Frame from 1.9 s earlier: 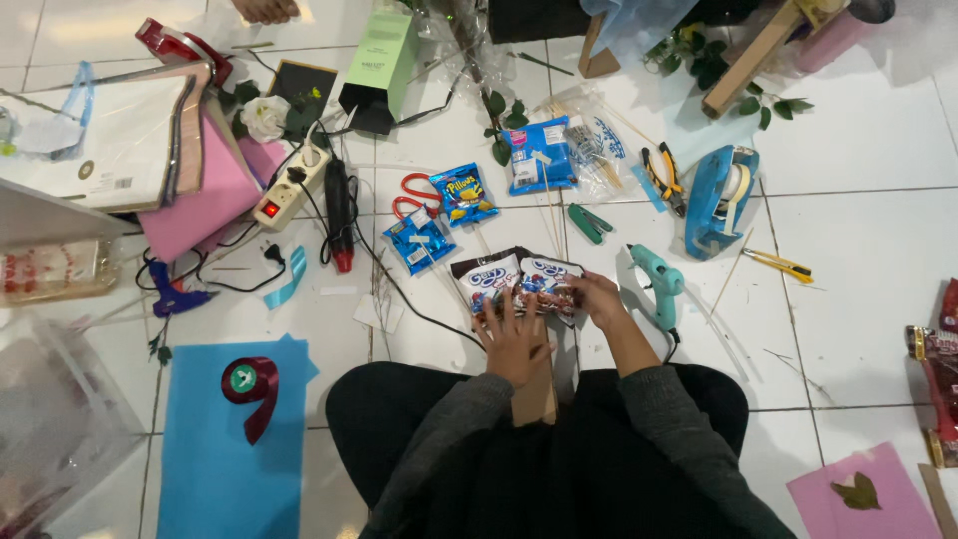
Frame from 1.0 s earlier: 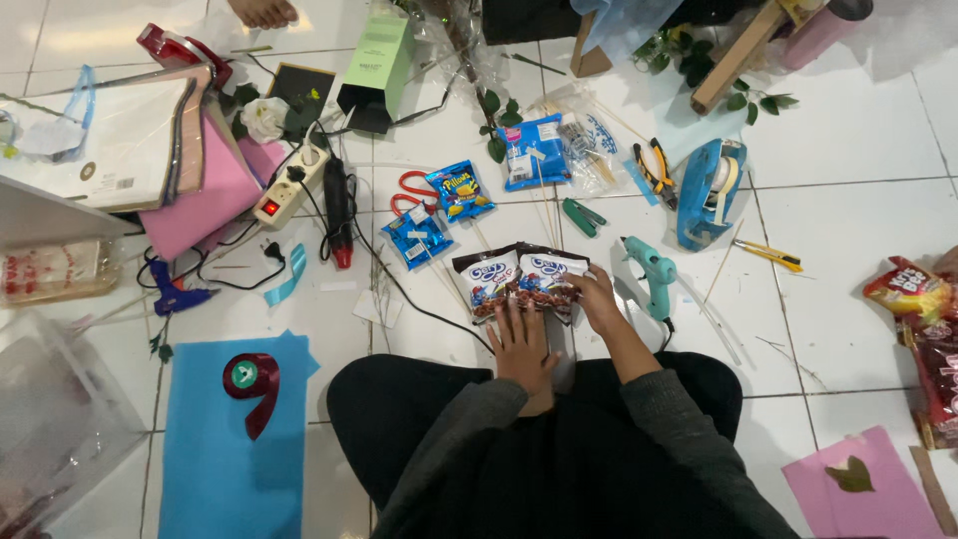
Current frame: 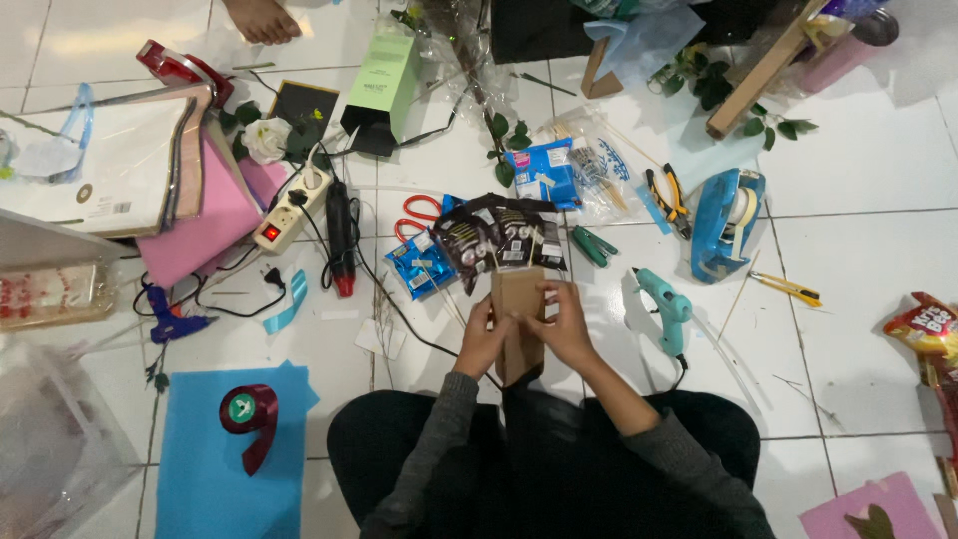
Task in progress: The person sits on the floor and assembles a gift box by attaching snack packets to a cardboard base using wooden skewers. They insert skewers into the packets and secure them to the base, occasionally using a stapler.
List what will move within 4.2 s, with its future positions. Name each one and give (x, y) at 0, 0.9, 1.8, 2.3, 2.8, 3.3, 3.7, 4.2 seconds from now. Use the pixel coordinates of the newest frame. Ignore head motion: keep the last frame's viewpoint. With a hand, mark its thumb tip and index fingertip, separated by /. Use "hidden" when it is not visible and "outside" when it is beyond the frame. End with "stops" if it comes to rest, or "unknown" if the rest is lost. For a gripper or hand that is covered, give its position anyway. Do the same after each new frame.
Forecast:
cardboard base with brown snack packets: (509, 277) (497, 273) (499, 295) stops
large blue and pink snack packet on skewer: (543, 174) (600, 128) (575, 157) (512, 152) (539, 151) (534, 155) (528, 153) (515, 161)
left hand: (513, 311)/(498, 286) (516, 327)/(487, 287) (527, 352)/(491, 321) stops
right hand: (523, 318)/(538, 285) (589, 244)/(590, 246) (509, 303)/(513, 291) (517, 300)/(519, 281) (495, 280)/(507, 283) (500, 280)/(506, 281) (497, 277)/(505, 279) (491, 284)/(499, 288)

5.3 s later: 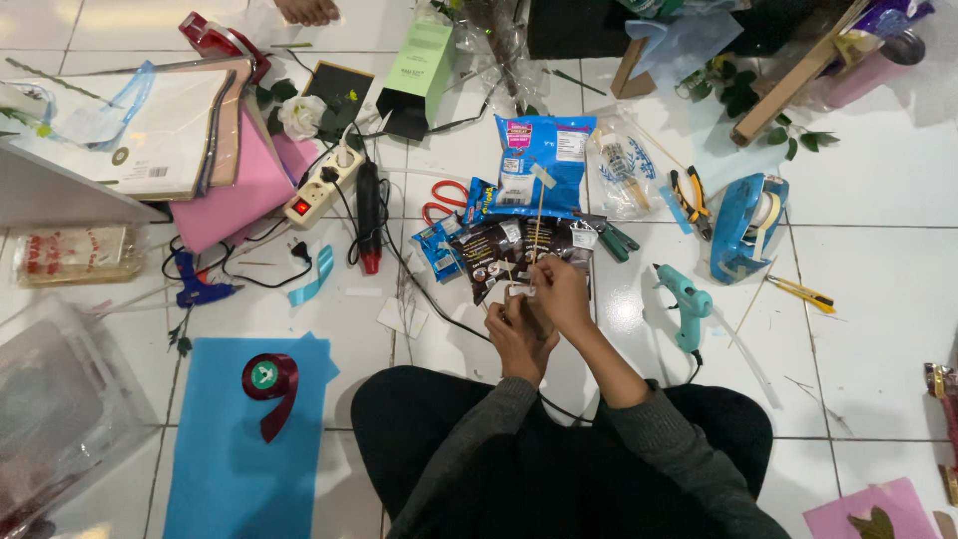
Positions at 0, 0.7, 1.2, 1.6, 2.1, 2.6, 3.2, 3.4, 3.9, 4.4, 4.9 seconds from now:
cardboard base with brown snack packets: (519, 279) (518, 284) (525, 289) (539, 300) stops
large blue and pink snack packet on skewer: (542, 163) (539, 183) (532, 190) (537, 219) stops
strip of tape: hidden hidden hidden hidden hidden hidden (762, 257) (763, 259) (753, 281) (660, 264) (566, 246)
left hand: (552, 334)/(519, 298) (557, 331)/(519, 294) (565, 339)/(529, 294) (556, 337)/(527, 303) (677, 284)/(679, 261) (746, 264)/(749, 255) (750, 252)/(764, 244) (745, 264)/(762, 259) (738, 265)/(762, 256) (569, 257)/(550, 227) (561, 280)/(539, 243)
right hand: (533, 271)/(532, 271) (531, 279)/(532, 279) (538, 287)/(543, 286) (545, 304)/(546, 297) (698, 264)/(697, 259) (759, 252)/(756, 258) (758, 265)/(756, 267) (759, 266)/(753, 271) (754, 290)/(749, 285) (701, 254)/(699, 253) (571, 249)/(569, 244)

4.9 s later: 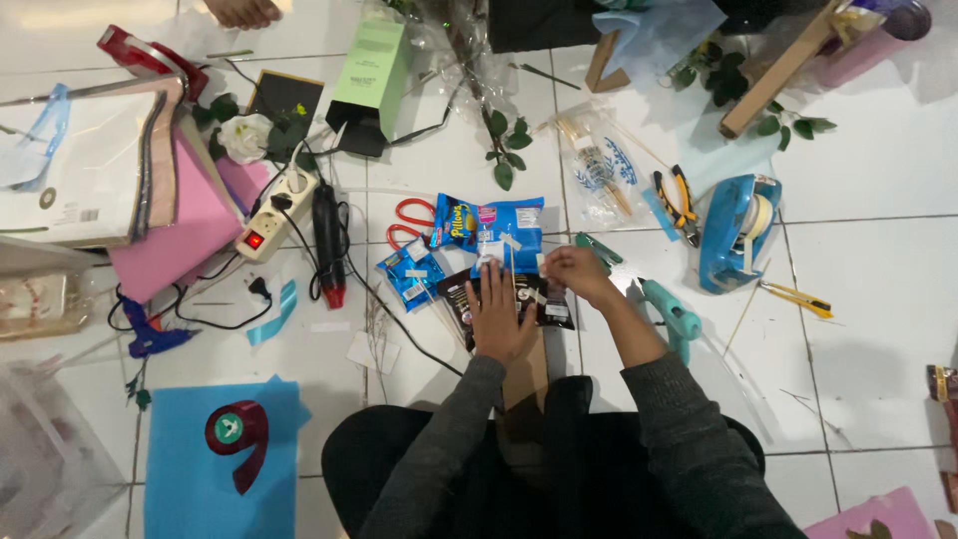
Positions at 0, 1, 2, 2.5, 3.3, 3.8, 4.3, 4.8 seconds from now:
strip of tape: (540, 265) hidden (549, 240) (550, 244) (521, 278) (521, 276) (521, 273) hidden
left hand: (535, 307)/(508, 268) (544, 343)/(499, 296) (490, 281)/(463, 259) (488, 278)/(459, 253) (516, 292)/(507, 251) (518, 294)/(507, 251) (518, 293)/(506, 249) (518, 296)/(523, 261)
right hand: (545, 268)/(543, 263) (513, 260)/(528, 222) (535, 264)/(553, 238) (529, 264)/(554, 235) (521, 276)/(520, 276) (522, 275)/(524, 277) (520, 272)/(530, 282) (557, 287)/(568, 285)

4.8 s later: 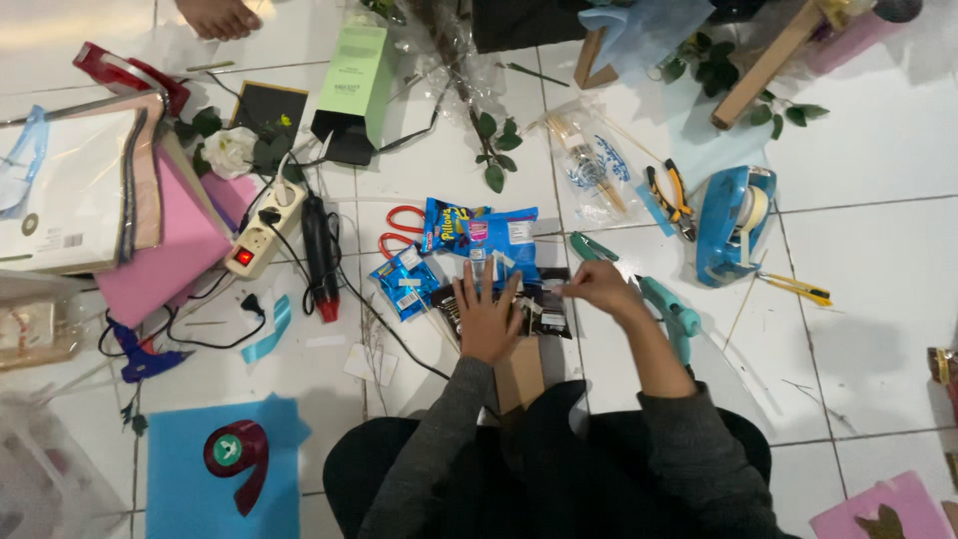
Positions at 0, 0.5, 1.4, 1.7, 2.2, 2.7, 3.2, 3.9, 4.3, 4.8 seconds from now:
strip of tape: hidden hidden hidden (750, 277) (746, 303) (629, 304) (495, 307) (489, 296) (484, 298) hidden
left hand: (518, 304)/(521, 268) (669, 293)/(674, 263) (724, 289)/(750, 262) (725, 290)/(757, 269) (728, 290)/(755, 266) (516, 287)/(519, 270) (490, 301)/(476, 293) (488, 301)/(482, 284) (486, 301)/(478, 277) (442, 291)/(426, 293)
right hand: (556, 292)/(568, 290) (761, 266)/(764, 259) (749, 278)/(745, 284) (756, 279)/(750, 283) (751, 308)/(748, 306) (640, 314)/(635, 309) (496, 312)/(495, 310) (502, 296)/(497, 298) (495, 297)/(501, 297) (499, 324)/(524, 333)

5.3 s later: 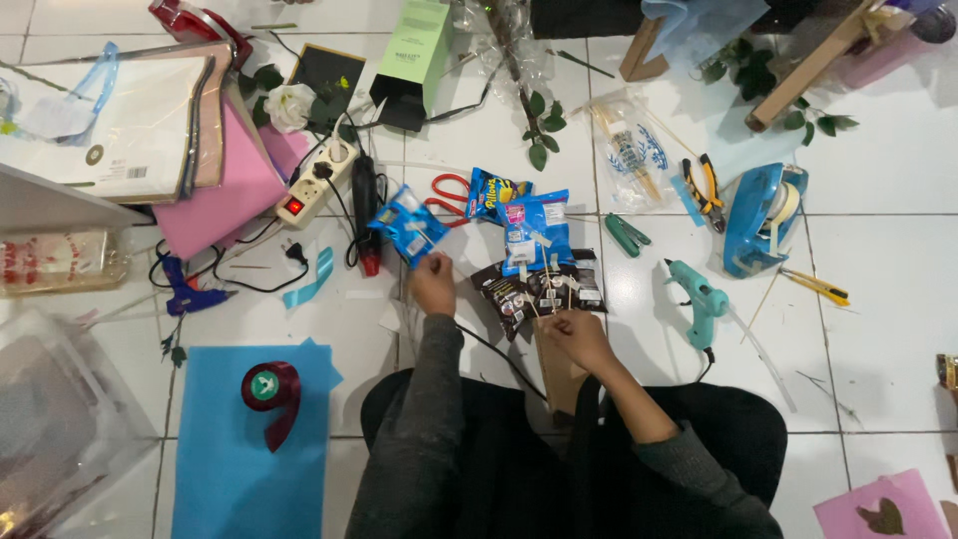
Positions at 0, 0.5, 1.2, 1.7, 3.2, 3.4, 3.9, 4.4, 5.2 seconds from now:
large blue and pink snack packet on skewer: (536, 232) (536, 232) (531, 229) (553, 216) (552, 213) stops
small blue snack packet on skewer: (407, 225) (517, 204) (654, 200) (660, 182) (635, 187) (634, 189) (613, 201) (615, 201) (610, 206)
left hand: (445, 256)/(440, 259) (542, 264)/(542, 262) (589, 348)/(543, 317) (605, 348)/(572, 323) (600, 346)/(565, 320) (597, 345)/(562, 319) stops
right hand: (547, 329)/(548, 324) (564, 302)/(561, 297) (608, 285)/(614, 276) (614, 284)/(621, 273) (602, 290)/(606, 279) (601, 290)/(603, 281) (586, 302)/(592, 290) (600, 273)/(598, 274) (598, 279)/(595, 279)

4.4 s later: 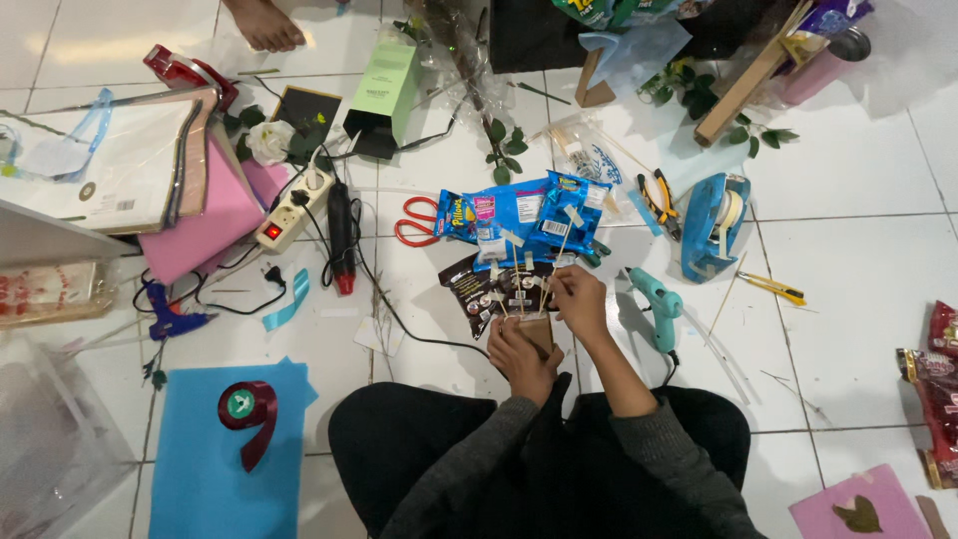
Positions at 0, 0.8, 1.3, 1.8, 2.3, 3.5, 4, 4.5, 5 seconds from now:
small blue snack packet on skewer: (569, 213) (566, 218) (565, 225) (553, 237) (541, 245) stops
left hand: (556, 347)/(518, 318) (556, 343)/(517, 318) (556, 351)/(519, 320) (557, 348)/(516, 318) (550, 342)/(500, 308) (703, 276)/(708, 250) (698, 272)/(723, 254) (614, 271)/(617, 251) (550, 303)/(537, 261)
right hand: (552, 278)/(552, 279) (553, 285)/(551, 285) (553, 291)/(550, 289) (546, 302)/(543, 296) (633, 269)/(631, 271) (725, 249)/(725, 261) (725, 268)/(724, 267) (750, 279)/(742, 275) (590, 265)/(588, 262)

